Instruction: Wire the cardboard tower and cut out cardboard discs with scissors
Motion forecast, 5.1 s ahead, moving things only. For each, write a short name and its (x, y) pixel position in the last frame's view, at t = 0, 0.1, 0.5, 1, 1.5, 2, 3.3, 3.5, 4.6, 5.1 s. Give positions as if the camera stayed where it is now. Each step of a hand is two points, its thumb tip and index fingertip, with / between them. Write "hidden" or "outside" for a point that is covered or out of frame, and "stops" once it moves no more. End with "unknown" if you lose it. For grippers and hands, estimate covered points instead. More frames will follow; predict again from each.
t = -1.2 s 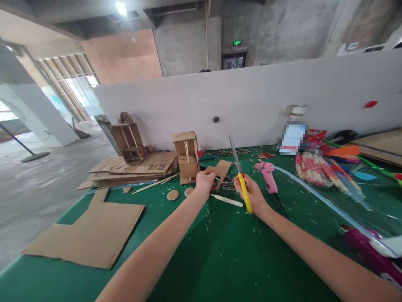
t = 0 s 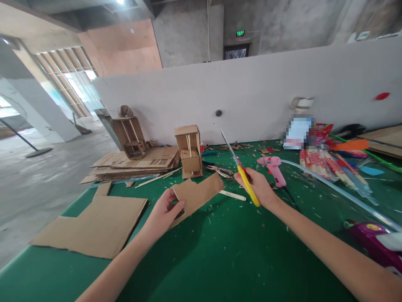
scissors with yellow and red handles: (241, 170) (239, 171) (236, 177) (235, 176) stops
white marker pen: (232, 195) (232, 195) (232, 195) (232, 195) (232, 195) (223, 196) (240, 212) (238, 212) (241, 209) (239, 216)
notched cardboard strip: (195, 195) (191, 191) (178, 179) (187, 192) (196, 214) (197, 215) (204, 215) stops
left hand: (187, 200)/(184, 194) (184, 197)/(180, 192) (172, 190)/(169, 185) (172, 193)/(167, 180) (182, 207)/(179, 186) (196, 223)/(201, 208) (203, 225)/(204, 209) stops
right hand: (233, 176)/(239, 179) (232, 177)/(237, 180) (231, 185)/(229, 183) (231, 182)/(242, 188) (232, 176)/(239, 177) (224, 196)/(225, 198) (220, 211)/(228, 215) (219, 211)/(226, 215) (226, 205)/(233, 212) (220, 215)/(228, 218)

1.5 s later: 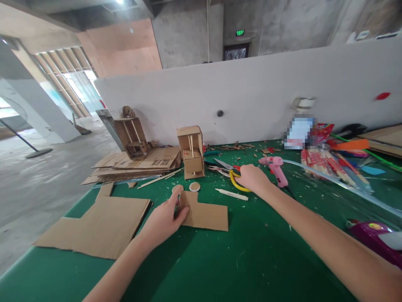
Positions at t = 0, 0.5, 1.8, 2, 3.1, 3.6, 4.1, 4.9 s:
white marker pen: (232, 195) (226, 196) (244, 212) (242, 212) (244, 209) (243, 216) (244, 213) (252, 210)
left hand: (186, 207)/(183, 187) (200, 224)/(205, 208) (207, 225)/(207, 210) stops
right hand: (235, 176)/(241, 177) (228, 196)/(228, 198) (224, 211)/(231, 215) (223, 211)/(229, 215) (230, 205)/(236, 212) (224, 215)/(232, 218) (228, 217)/(234, 220) (234, 209)/(241, 214)

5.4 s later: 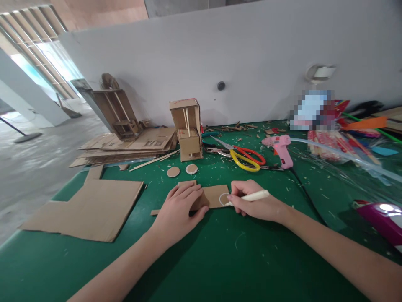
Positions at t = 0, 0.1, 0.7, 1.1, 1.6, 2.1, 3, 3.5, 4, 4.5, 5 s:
white marker pen: (249, 198) (248, 198) (254, 190) (249, 192) (251, 194) (253, 194) (247, 193) (252, 191) (246, 196) (244, 198) (247, 196)
right hand: (227, 197)/(236, 202) (227, 198)/(237, 203) (233, 184)/(241, 190) (229, 189)/(237, 194) (232, 195)/(242, 199) (232, 192)/(240, 197) (227, 191)/(234, 196) (231, 187)/(238, 192) (227, 192)/(234, 196) (224, 198)/(231, 201) (227, 191)/(236, 196)

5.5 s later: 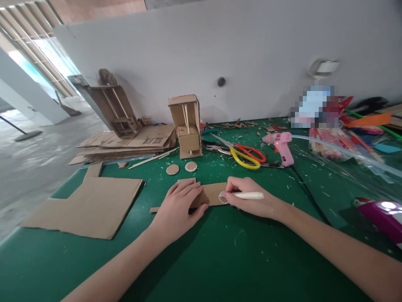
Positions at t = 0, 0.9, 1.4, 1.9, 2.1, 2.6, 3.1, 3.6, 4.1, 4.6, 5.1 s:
scissors with yellow and red handles: (238, 152) (238, 152) (238, 152) (238, 152) (238, 152) (238, 152) (238, 152) (238, 152) (237, 149) (260, 133) (245, 165)
white marker pen: (244, 195) (247, 190) (247, 188) (247, 188) (248, 188) (250, 189) (248, 178) (215, 164) stops
notched cardboard strip: (203, 195) (203, 195) (203, 195) (203, 195) (203, 195) (203, 195) (203, 195) (185, 179) (180, 178) (184, 163) (176, 142)
left hand: (204, 205)/(205, 189) (204, 205)/(205, 189) (204, 204)/(205, 189) (205, 205)/(205, 189) (205, 205)/(204, 189) (204, 205)/(204, 189) (203, 205)/(204, 187) (186, 193)/(178, 168) (189, 191)/(171, 172) (183, 164)/(187, 155) (173, 145)/(167, 132)
right hand: (223, 194)/(231, 198) (225, 193)/(233, 195) (227, 194)/(235, 197) (226, 196)/(234, 197) (231, 195)/(236, 195) (231, 192)/(238, 195) (232, 176)/(235, 173) (218, 175)/(207, 163) (242, 159)/(245, 160) (246, 160)/(255, 162) (247, 187)/(252, 184)

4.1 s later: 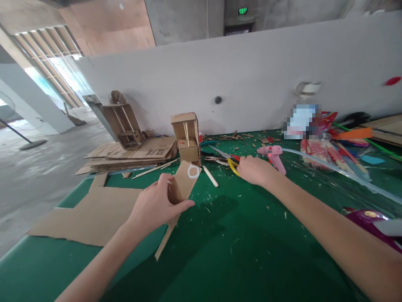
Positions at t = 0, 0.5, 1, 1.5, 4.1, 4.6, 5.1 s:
scissors with yellow and red handles: (232, 161) (251, 147) (238, 177) (234, 178) (255, 162) stops
notched cardboard strip: (180, 188) (184, 175) (177, 156) (185, 167) (138, 177) stops
left hand: (189, 200)/(172, 183) (183, 176)/(187, 167) (174, 159)/(170, 147) (180, 167)/(174, 163) (218, 167)/(220, 170) unknown
right hand: (237, 171)/(241, 171) (240, 171)/(248, 173) (240, 197)/(246, 194) (241, 203)/(239, 195) (249, 164)/(249, 182) stops

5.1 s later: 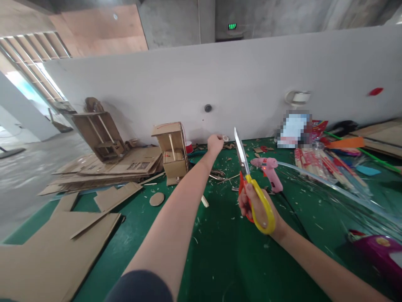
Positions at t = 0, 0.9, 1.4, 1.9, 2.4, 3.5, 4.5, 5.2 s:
scissors with yellow and red handles: (249, 180) (230, 199) stops
small cardboard piece with white circle: (224, 138) (193, 173) (190, 175) (192, 177) (194, 178) (195, 176) (192, 173) (188, 176)
left hand: (226, 136)/(223, 135) (203, 177)/(198, 174) (202, 179)/(201, 176) (204, 180)/(204, 181) (206, 181)/(206, 182) (201, 177)/(201, 185) (194, 172)/(192, 181) (189, 175)/(179, 186)
right hand: (245, 183)/(243, 204) (227, 223)/(221, 212) (227, 224)/(221, 213) (223, 216)/(230, 223) (223, 217)/(226, 219) (226, 215)/(227, 216) (226, 213)/(228, 216) (226, 216)/(231, 223)

